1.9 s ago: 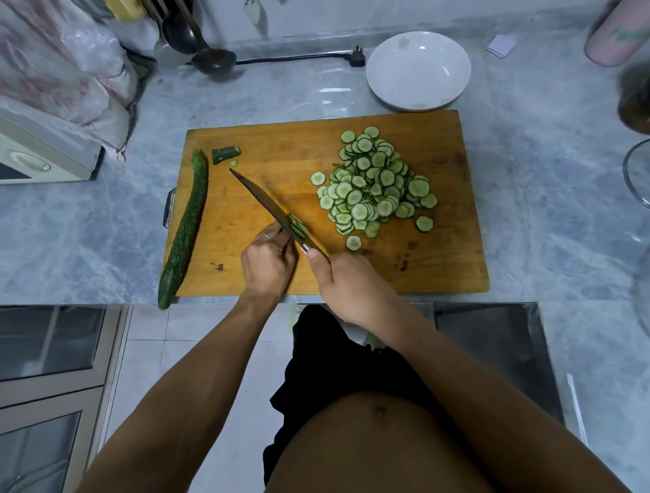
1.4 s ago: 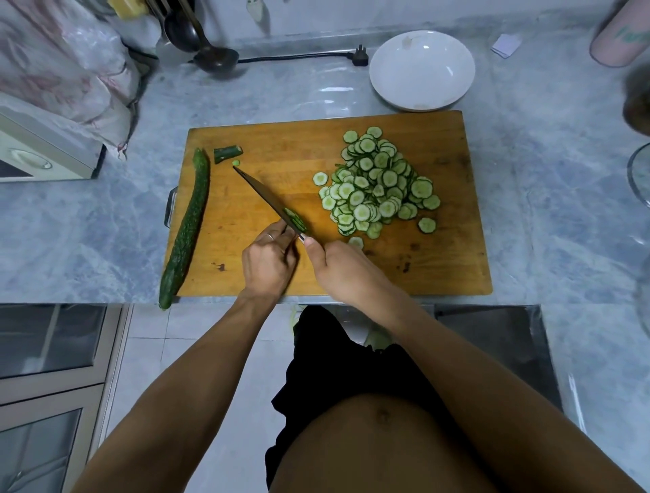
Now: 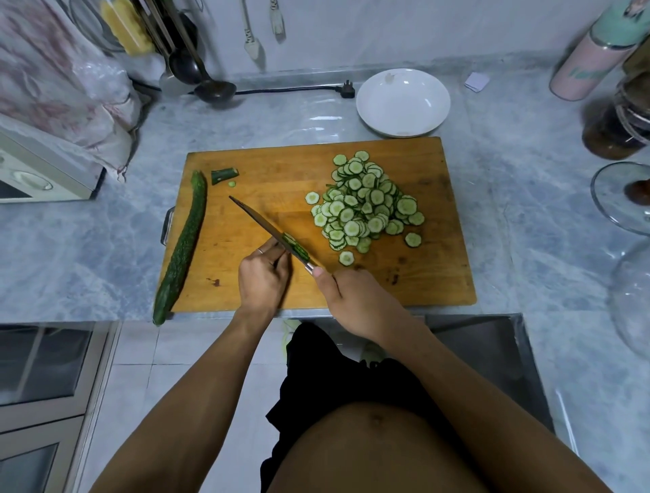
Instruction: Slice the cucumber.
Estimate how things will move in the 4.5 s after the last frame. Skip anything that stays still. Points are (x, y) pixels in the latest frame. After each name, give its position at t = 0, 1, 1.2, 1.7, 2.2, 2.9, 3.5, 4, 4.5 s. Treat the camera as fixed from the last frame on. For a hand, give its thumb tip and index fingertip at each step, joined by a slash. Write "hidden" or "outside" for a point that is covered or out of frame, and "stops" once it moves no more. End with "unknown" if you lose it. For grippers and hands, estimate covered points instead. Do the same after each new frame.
cleaver with patterned blade: (277, 237) (273, 239) (274, 240) (270, 230) (269, 226) (272, 235) (261, 226) (269, 234) (270, 237)
right hand: (314, 266)/(338, 303) (314, 269)/(335, 300) (315, 270)/(336, 301) (306, 256)/(330, 292) (304, 253)/(324, 288) (311, 265)/(331, 301) (295, 255)/(314, 288) (312, 265)/(339, 297) (311, 264)/(335, 300)

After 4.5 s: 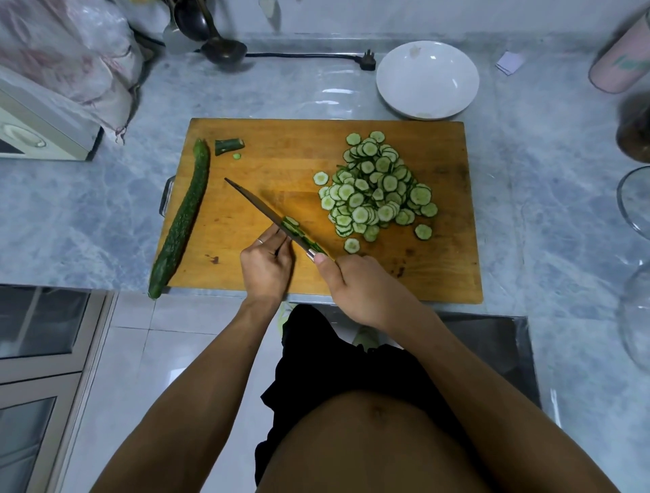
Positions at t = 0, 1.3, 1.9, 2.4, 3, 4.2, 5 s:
cleaver with patterned blade: (275, 221) (321, 192) (351, 219) (364, 215) (366, 216) (270, 206) (248, 209)
short cucumber end piece: (284, 236) (281, 222) hidden hidden hidden (277, 222) (266, 225)
left hand: (281, 244)/(290, 241) (275, 224)/(274, 214) (347, 209)/(354, 203) (357, 180)/(356, 181) (373, 182)/(381, 183) (278, 232)/(282, 223) (266, 232)/(275, 225)
right hand: (316, 252)/(339, 292) (350, 209)/(353, 254) (376, 246)/(409, 254) (392, 248)/(424, 253) (390, 245)/(418, 248) (299, 237)/(313, 271) (278, 242)/(304, 285)

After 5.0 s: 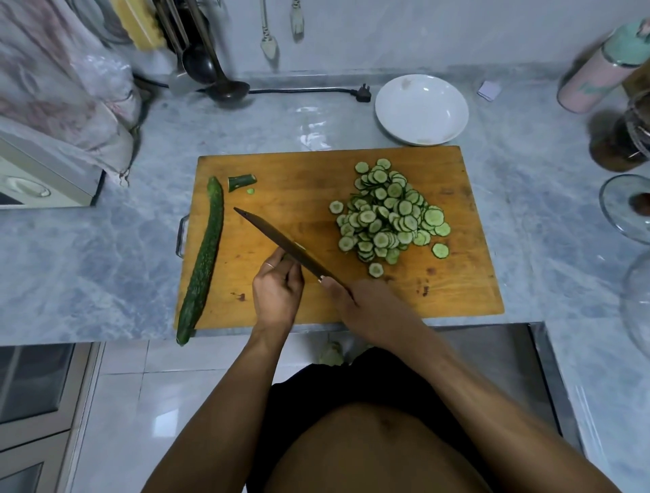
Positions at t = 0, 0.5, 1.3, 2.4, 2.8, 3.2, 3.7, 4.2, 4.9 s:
cleaver with patterned blade: (287, 247) (283, 237) (286, 243) (279, 242) (278, 240) (275, 238) (276, 245) (274, 239) (330, 218)
left hand: (293, 264)/(300, 257) (290, 267)/(300, 256) (290, 264)/(299, 255) (288, 265)/(298, 260) (287, 267)/(298, 260) (285, 268)/(295, 262) (288, 263)/(296, 260) (288, 267)/(297, 259) (285, 256)/(283, 239)
right hand: (323, 276)/(347, 316) (314, 260)/(343, 298) (323, 268)/(353, 307) (320, 268)/(347, 305) (317, 264)/(344, 301) (309, 266)/(328, 301) (315, 269)/(346, 305) (309, 264)/(332, 299) (363, 238)/(367, 278)

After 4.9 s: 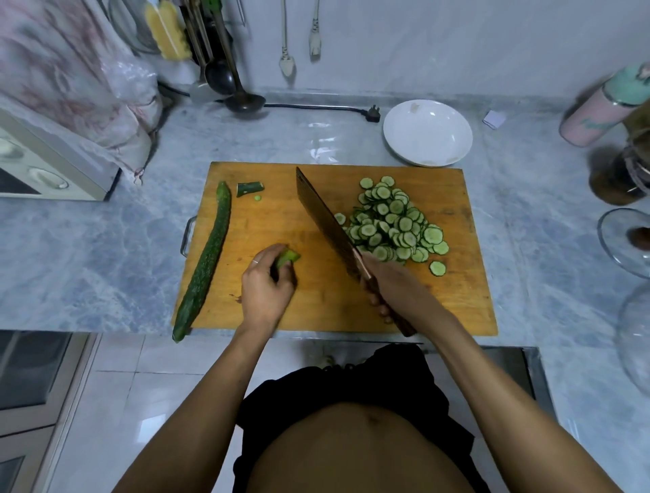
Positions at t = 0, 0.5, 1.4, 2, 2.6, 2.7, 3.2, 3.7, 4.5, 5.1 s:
cleaver with patterned blade: (331, 228) (355, 246) (362, 261) (360, 261) (349, 256) (348, 255) (354, 213) (362, 213) (300, 259) (288, 262)
short cucumber end piece: (286, 258) hidden hidden hidden hidden hidden (288, 259) (288, 259) (290, 268) (285, 275)
single round cucumber slice: hidden hidden (282, 209) (282, 209) (282, 209) (282, 209) (280, 210) (324, 248) stops
left hand: (285, 262)/(285, 245) (351, 263)/(364, 262) (354, 239)/(387, 241) (355, 236)/(382, 227) (339, 238)/(362, 229) (337, 223)/(359, 213) (272, 224)/(278, 208) (289, 230)/(303, 218) (294, 273)/(295, 270) (285, 274)/(291, 278)
right hand: (362, 249)/(362, 288) (372, 287)/(401, 291) (381, 286)/(406, 286) (376, 287)/(405, 292) (372, 285)/(398, 289) (372, 286)/(400, 294) (382, 243)/(384, 279) (389, 246)/(390, 282) (332, 296)/(357, 330) (323, 297)/(347, 330)

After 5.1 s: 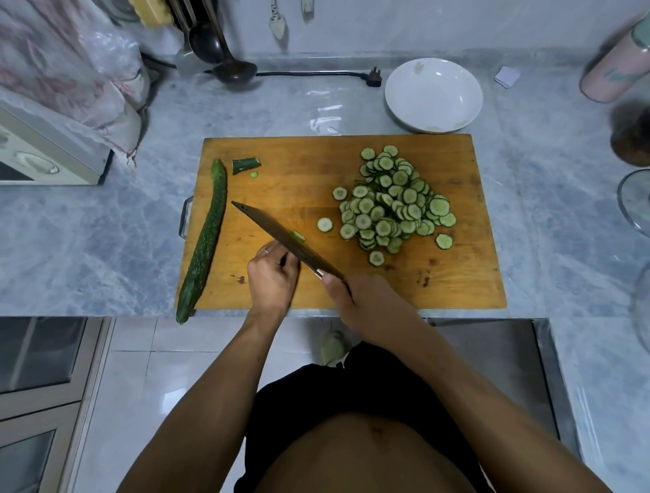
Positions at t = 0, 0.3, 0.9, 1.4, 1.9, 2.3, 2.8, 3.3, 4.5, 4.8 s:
cleaver with patterned blade: (286, 241) (281, 229) (280, 234) (279, 230) (284, 233) (328, 231) (362, 250) (327, 222) (326, 181) (329, 167)
short cucumber end piece: (285, 254) (287, 255) (286, 254) (288, 254) (282, 248) (287, 241) (289, 241) (290, 240) (258, 177) (256, 167)
left hand: (285, 253)/(292, 257) (286, 255)/(293, 258) (290, 252)/(297, 255) (285, 260)/(294, 262) (282, 252)/(285, 246) (262, 216)/(264, 210) (345, 220)/(367, 208) (279, 235)/(276, 217) (255, 182)/(251, 175) (246, 170)/(249, 160)
right hand: (324, 276)/(349, 308) (315, 261)/(333, 292) (320, 267)/(340, 302) (315, 260)/(339, 294) (322, 268)/(341, 298) (362, 272)/(387, 283) (378, 283)/(407, 286) (365, 255)/(373, 298) (355, 196)/(351, 241) (358, 184)/(354, 230)

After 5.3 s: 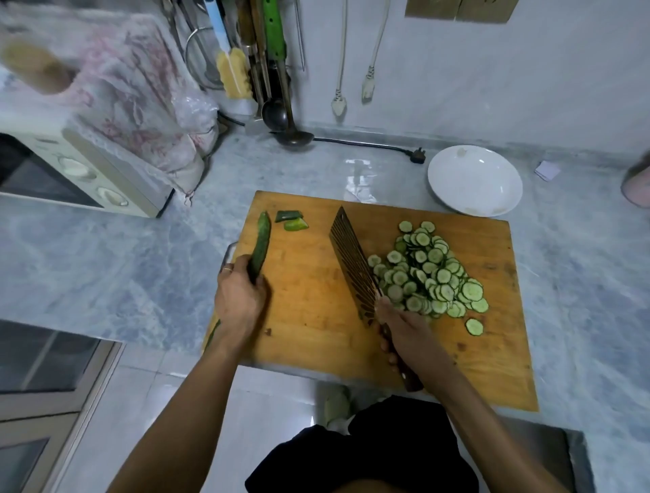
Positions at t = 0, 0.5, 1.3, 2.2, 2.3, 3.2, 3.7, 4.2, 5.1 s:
cleaver with patterned blade: (355, 268) (352, 286) (402, 305) (446, 309) (438, 309) (392, 286) (358, 281) (331, 291) (369, 287)
long whole cucumber: (242, 283) (253, 320) (260, 320) (282, 324) (284, 321) (266, 311) (255, 310) (249, 309) (249, 312)
pile of cucumber slices: (427, 272) (427, 272) (427, 272) (441, 266) (440, 271) (432, 274) stops
left hand: (263, 277)/(251, 261) (268, 318)/(283, 284) (329, 305)/(326, 270) (335, 326)/(342, 300) (333, 332)/(343, 302) (320, 306)/(323, 284) (318, 303)/(323, 290) (315, 304)/(324, 293) (327, 284)/(328, 266)
right hand: (380, 294)/(378, 334) (375, 312)/(380, 353) (439, 323)/(447, 370) (489, 317)/(503, 365) (477, 323)/(487, 369) (421, 317)/(429, 356) (384, 314)/(396, 358) (359, 329)/(365, 381) (401, 327)/(409, 370)

